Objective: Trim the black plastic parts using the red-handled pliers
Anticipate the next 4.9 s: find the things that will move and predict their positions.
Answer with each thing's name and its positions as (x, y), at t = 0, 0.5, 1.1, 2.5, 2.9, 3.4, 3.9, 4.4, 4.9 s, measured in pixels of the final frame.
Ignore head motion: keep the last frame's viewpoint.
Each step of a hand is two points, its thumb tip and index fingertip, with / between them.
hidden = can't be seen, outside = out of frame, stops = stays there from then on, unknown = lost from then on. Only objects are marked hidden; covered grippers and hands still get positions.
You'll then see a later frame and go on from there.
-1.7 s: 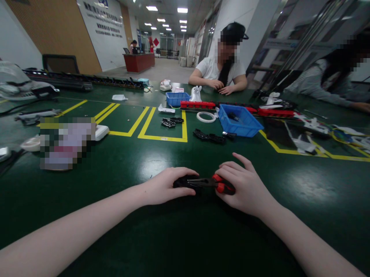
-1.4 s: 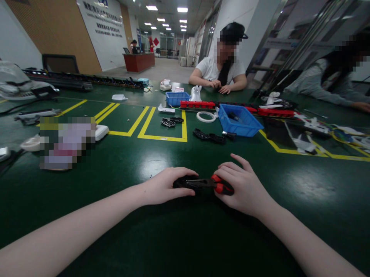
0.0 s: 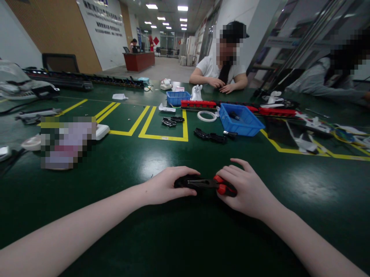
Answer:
red-handled needle-nose pliers: (219, 185) (216, 186) (220, 183) (219, 184) (219, 183) (218, 183) (217, 170) (219, 171) (226, 166)
black plastic part: (186, 182) (186, 183) (185, 183) (185, 182) (185, 181) (186, 179) (183, 173) (184, 172) (185, 167)
left hand: (195, 194)/(202, 176) (195, 195)/(202, 177) (196, 194)/(202, 177) (194, 192)/(201, 176) (194, 191)/(201, 174) (194, 189)/(201, 172) (190, 179)/(191, 164) (187, 178)/(187, 169) (191, 173)/(189, 171)
right hand: (219, 187)/(217, 183) (216, 189)/(214, 185) (220, 187)/(218, 182) (220, 186)/(217, 179) (219, 186)/(214, 179) (219, 184)/(214, 176) (214, 176)/(215, 165) (222, 182)/(222, 160) (238, 175)/(244, 151)

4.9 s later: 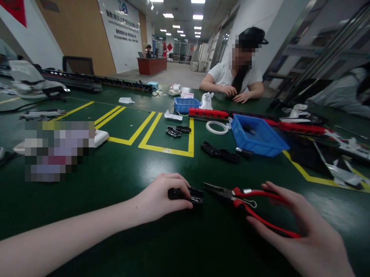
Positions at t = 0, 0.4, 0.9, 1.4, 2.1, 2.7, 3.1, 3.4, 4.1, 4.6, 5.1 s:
red-handled needle-nose pliers: (238, 198) (225, 208) (226, 210) (233, 186) (244, 193) (228, 206) (224, 207) (230, 203) outside outside (163, 251)
black plastic part: (186, 195) (184, 192) (184, 192) (184, 194) (185, 197) (183, 206) (183, 206) (184, 206) (187, 198) (185, 199) (177, 182)
left hand: (192, 204)/(191, 200) (189, 201)/(187, 197) (188, 202)/(184, 196) (188, 203)/(185, 196) (193, 209)/(197, 191) (194, 225)/(189, 203) (194, 225)/(189, 203) (193, 224)/(188, 204) (193, 213)/(189, 197) (194, 212)/(188, 193) unknown
right hand: (254, 214)/(264, 183) (252, 212)/(243, 201) (241, 243)/(242, 208) (246, 205)/(273, 171) (267, 193)/(263, 187) (256, 199)/(243, 191) (250, 197)/(239, 192) (255, 196)/(243, 192) (199, 230)/(165, 217) (78, 265)/outside (168, 198)/(166, 171)

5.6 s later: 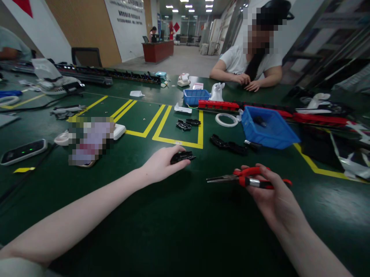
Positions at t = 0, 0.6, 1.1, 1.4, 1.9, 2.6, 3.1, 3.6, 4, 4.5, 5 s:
red-handled needle-nose pliers: (243, 178) (234, 189) (235, 192) (231, 193) (230, 192) stops
black plastic part: (182, 157) (196, 194) (195, 196) (193, 194) stops
left hand: (191, 162)/(188, 156) (203, 204)/(200, 191) (202, 208)/(199, 193) (201, 207)/(200, 191) (202, 204)/(200, 188) (204, 208)/(194, 189) (203, 207)/(190, 191) stops
right hand: (258, 165)/(260, 166) (251, 177)/(253, 174) (254, 177)/(254, 175) (249, 177)/(249, 177) (243, 177)/(247, 178) (240, 183)/(243, 174) (243, 181)/(248, 174) (239, 182)/(244, 176) (242, 180)/(246, 176) (241, 180)/(245, 177) (238, 186)/(242, 176)

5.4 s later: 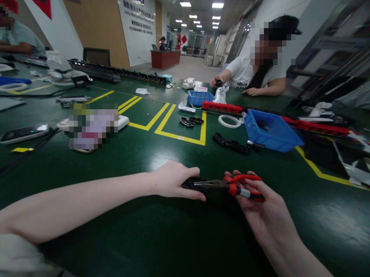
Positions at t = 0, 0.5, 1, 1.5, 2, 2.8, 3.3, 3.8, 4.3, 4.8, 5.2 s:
right hand: (243, 179)/(247, 170) (242, 178)/(247, 170) (242, 178)/(248, 171) (244, 177)/(252, 170) (244, 179)/(251, 170) (243, 179)/(249, 171) (244, 179)/(251, 170) (244, 178)/(252, 170) (244, 178)/(252, 170) (244, 178)/(251, 171) (248, 177)/(255, 170)

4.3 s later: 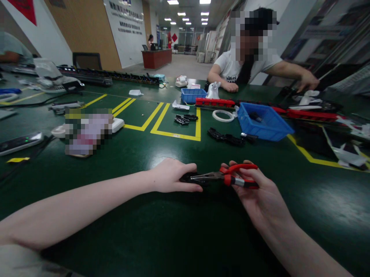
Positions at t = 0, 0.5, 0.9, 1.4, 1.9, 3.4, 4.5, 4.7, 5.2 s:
right hand: (238, 168)/(245, 160) (237, 168)/(244, 161) (241, 167)/(248, 159) (246, 165)/(248, 160) (243, 167)/(244, 158) (234, 171)/(238, 161) (240, 166)/(241, 159) (241, 166)/(243, 160) (238, 167)/(239, 162)

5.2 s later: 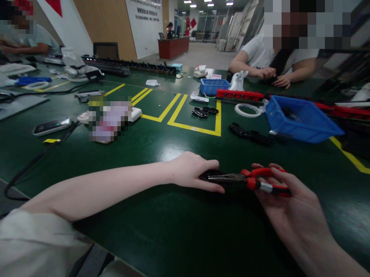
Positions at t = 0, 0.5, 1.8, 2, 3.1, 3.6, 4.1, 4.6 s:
red-handled needle-nose pliers: (250, 178) (261, 176) (261, 177) (258, 177) (255, 179) stops
right hand: (269, 169)/(272, 164) (282, 170)/(283, 163) (284, 170)/(288, 162) (279, 170)/(283, 162) (271, 171)/(279, 162) (272, 170)/(278, 162) (271, 171)/(278, 163) (270, 173)/(276, 162)

